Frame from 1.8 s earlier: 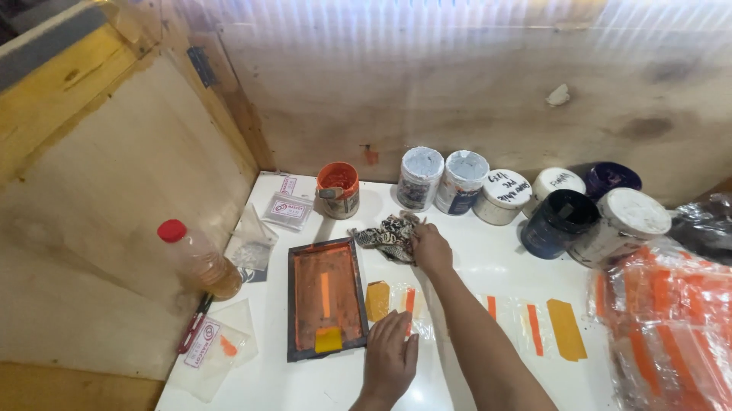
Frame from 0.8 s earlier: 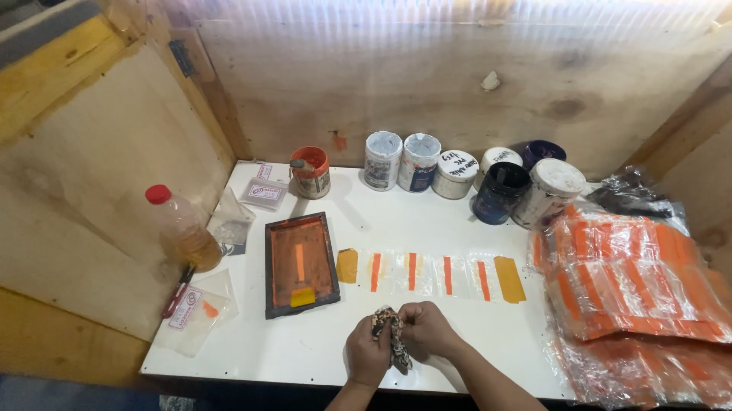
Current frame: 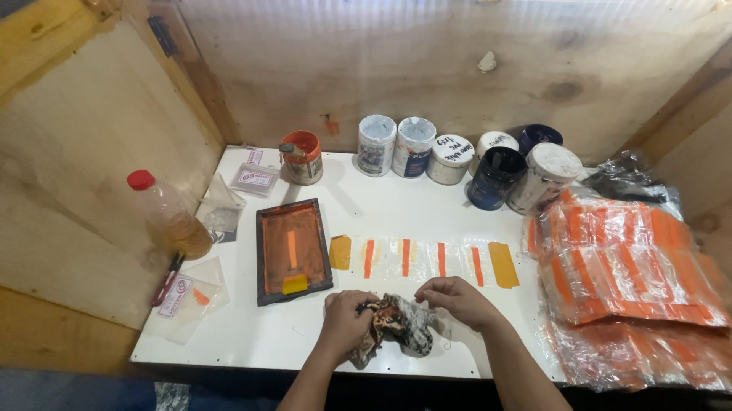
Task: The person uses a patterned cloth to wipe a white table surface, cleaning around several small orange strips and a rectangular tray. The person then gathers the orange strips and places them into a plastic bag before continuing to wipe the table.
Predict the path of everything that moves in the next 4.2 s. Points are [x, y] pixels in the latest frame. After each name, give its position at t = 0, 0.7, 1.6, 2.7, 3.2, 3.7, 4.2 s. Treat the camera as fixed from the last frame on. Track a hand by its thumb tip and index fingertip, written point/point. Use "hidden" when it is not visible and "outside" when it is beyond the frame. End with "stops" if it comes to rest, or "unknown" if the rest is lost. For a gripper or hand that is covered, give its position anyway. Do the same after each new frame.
patterned cloth: [395, 323] [405, 332] [409, 317] [405, 310] [407, 311] [405, 304] [403, 292]
left hand: [368, 309]/[380, 301] [413, 319]/[408, 294] [407, 303]/[407, 295] [399, 310]/[384, 272] [399, 310]/[383, 280] [399, 305]/[382, 276] [397, 301]/[383, 274]
right hand: [423, 294]/[415, 300] [423, 317]/[421, 316] [413, 302]/[407, 290] [404, 273]/[389, 259] [392, 282]/[376, 277] [389, 273]/[381, 263] [397, 250]/[388, 228]

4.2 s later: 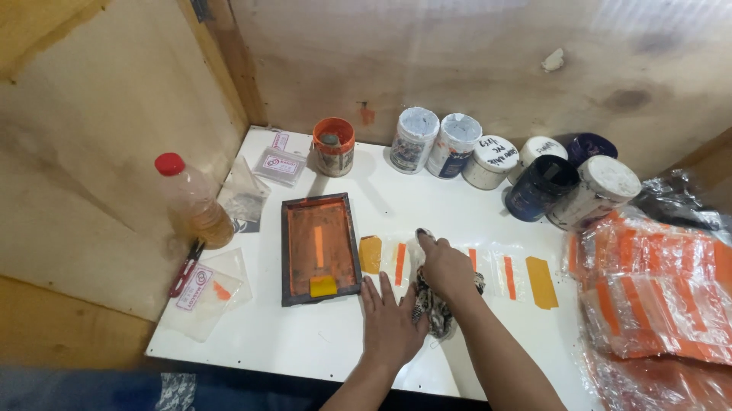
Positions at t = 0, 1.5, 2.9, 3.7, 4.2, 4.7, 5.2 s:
patterned cloth: [435, 304] [494, 344] [536, 353] [491, 334] [488, 320] [471, 307] [536, 344]
clear plastic strip with orange stripes: [467, 263] [467, 263] [467, 263] [467, 263] [467, 263] [449, 262] [452, 263]
left hand: [429, 313]/[413, 282] [368, 271]/[386, 243] [374, 271]/[382, 254] [471, 318]/[454, 284] [480, 335]/[453, 279] [479, 335]/[454, 287] [474, 325]/[445, 278]
right hand: [432, 259]/[422, 233] [470, 314]/[467, 291] [536, 316]/[522, 307] [471, 305]/[453, 283] [457, 298]/[450, 288] [469, 272]/[449, 254] [544, 337]/[545, 308]

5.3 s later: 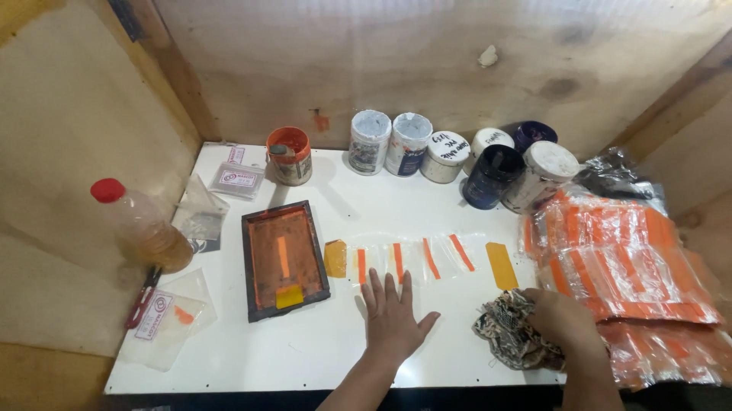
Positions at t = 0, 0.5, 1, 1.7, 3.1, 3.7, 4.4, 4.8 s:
patterned cloth: [512, 330] [490, 321] [509, 338] [514, 339] [479, 247] [485, 246] [524, 320] [519, 312]
clear plastic strip with orange stripes: [414, 259] [407, 260] [411, 270] [421, 280] stops
left hand: [439, 312]/[405, 272] [430, 309]/[398, 272] [482, 338]/[460, 298] [494, 380]/[481, 328] [492, 380]/[479, 331] stops
right hand: [543, 314]/[521, 296] [489, 293]/[473, 269] [501, 296]/[513, 299] [525, 307]/[509, 289] [508, 265]/[483, 255] [480, 290]/[475, 287] [505, 340]/[497, 345] [489, 347]/[460, 327]

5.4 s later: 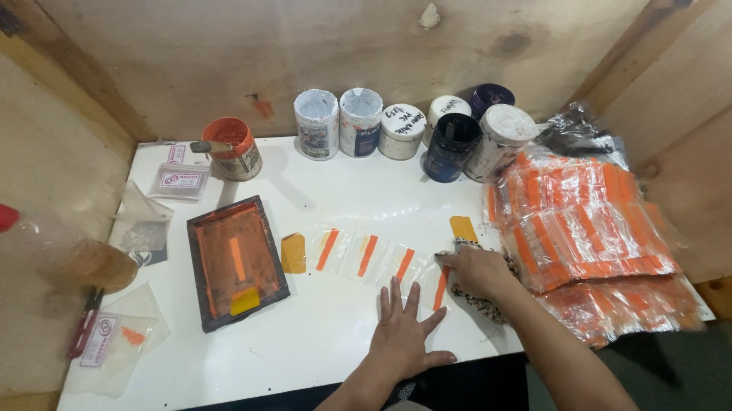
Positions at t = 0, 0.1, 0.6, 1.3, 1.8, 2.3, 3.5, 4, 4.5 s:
patterned cloth: [480, 290] [480, 287] [503, 351] [491, 341] [489, 315] [491, 260] [431, 223] [436, 211] [416, 209]
left hand: [457, 359]/[445, 308] [457, 358]/[445, 309] [453, 352]/[441, 298] [456, 363]/[441, 312] [452, 361]/[446, 312] [447, 344]/[435, 301] [434, 332]/[412, 291] stops
right hand: [456, 275]/[439, 257] [459, 262]/[441, 246] [490, 348]/[472, 343] [462, 317]/[444, 290] [475, 261]/[468, 242] [467, 219]/[440, 193] [420, 284]/[405, 290] [428, 259]/[415, 257] [395, 271]/[394, 267]

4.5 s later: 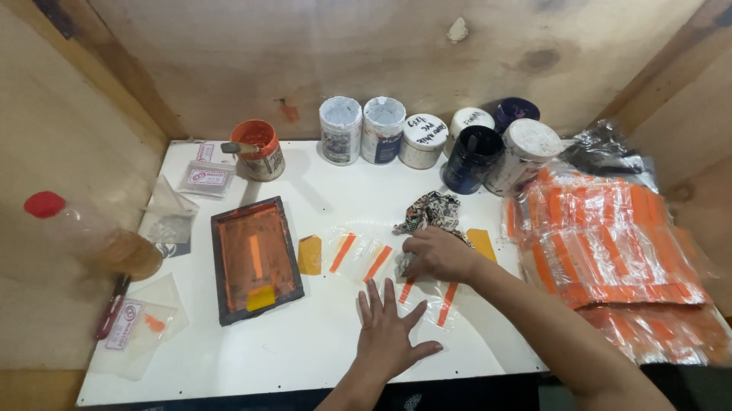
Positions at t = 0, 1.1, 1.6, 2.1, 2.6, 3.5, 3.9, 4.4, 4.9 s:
patterned cloth: [432, 220] [437, 235] [437, 233] [436, 229] [439, 228] [438, 217] [442, 220] [433, 225] [434, 222]
clear plastic strip with orange stripes: [392, 273] [390, 273] [392, 273] [392, 274] [393, 272] [411, 286] [383, 264] stops
left hand: [443, 344]/[424, 302] [443, 345]/[426, 304] [443, 345]/[424, 303] [443, 345]/[424, 302] [443, 345]/[425, 302] [415, 321]/[392, 278] [390, 295]/[351, 257] [408, 308]/[381, 275] [409, 310]/[381, 274]
right hand: [408, 282]/[407, 277] [413, 293]/[405, 291] [416, 280]/[405, 277] [432, 269]/[409, 267] [439, 251]/[415, 257] [427, 245]/[413, 234] [436, 244]/[408, 238] [399, 258]/[374, 263] [394, 256]/[375, 259]

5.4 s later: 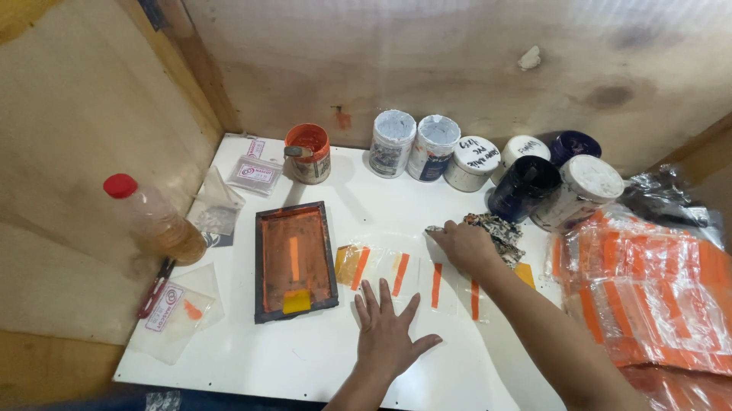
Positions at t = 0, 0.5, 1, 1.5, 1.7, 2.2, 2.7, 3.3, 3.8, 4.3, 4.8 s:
patterned cloth: [492, 235] [451, 239] [450, 241] [459, 234] [433, 213] [456, 223] [443, 239] [455, 223] [423, 232] [430, 222] [427, 204]
left hand: [442, 336]/[417, 294] [440, 333]/[413, 294] [440, 335]/[413, 295] [439, 334]/[413, 293] [439, 336]/[416, 295] [420, 316]/[397, 280] [422, 322]/[393, 291] [420, 321]/[393, 284] [420, 320]/[395, 286] [420, 320]/[394, 285] [418, 320]/[388, 273]
right hand: [452, 253]/[431, 231] [400, 284]/[397, 280] [399, 284]/[407, 282] [420, 250]/[400, 256] [432, 225]/[421, 214] [413, 249]/[397, 248] [392, 290]/[389, 286] [418, 244]/[397, 241] [377, 279]/[384, 279] [383, 261]/[376, 260] [420, 223]/[424, 224]

